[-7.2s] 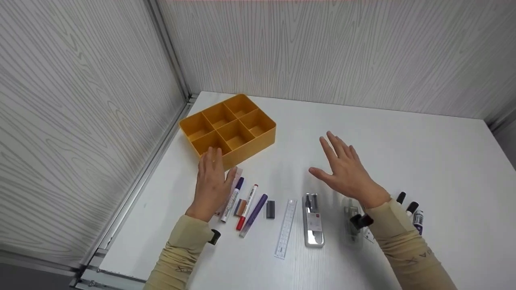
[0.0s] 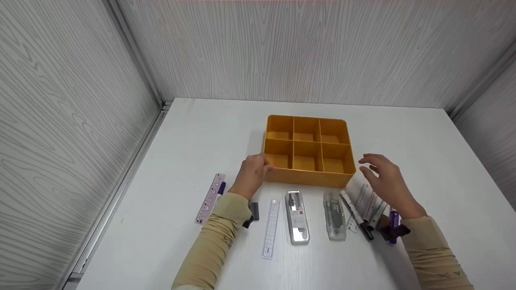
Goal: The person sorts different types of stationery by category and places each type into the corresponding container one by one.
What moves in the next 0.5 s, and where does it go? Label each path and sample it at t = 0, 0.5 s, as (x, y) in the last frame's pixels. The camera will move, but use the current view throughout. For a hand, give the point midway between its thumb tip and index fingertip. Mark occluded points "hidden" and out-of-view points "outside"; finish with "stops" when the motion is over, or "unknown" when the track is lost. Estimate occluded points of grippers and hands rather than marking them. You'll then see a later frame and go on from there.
right hand: (356, 162) (384, 169)

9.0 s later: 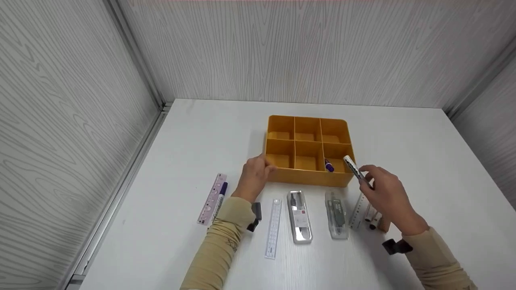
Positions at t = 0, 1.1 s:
slim black-and-white marker: (359, 175) (335, 163)
right hand: (356, 174) (335, 161)

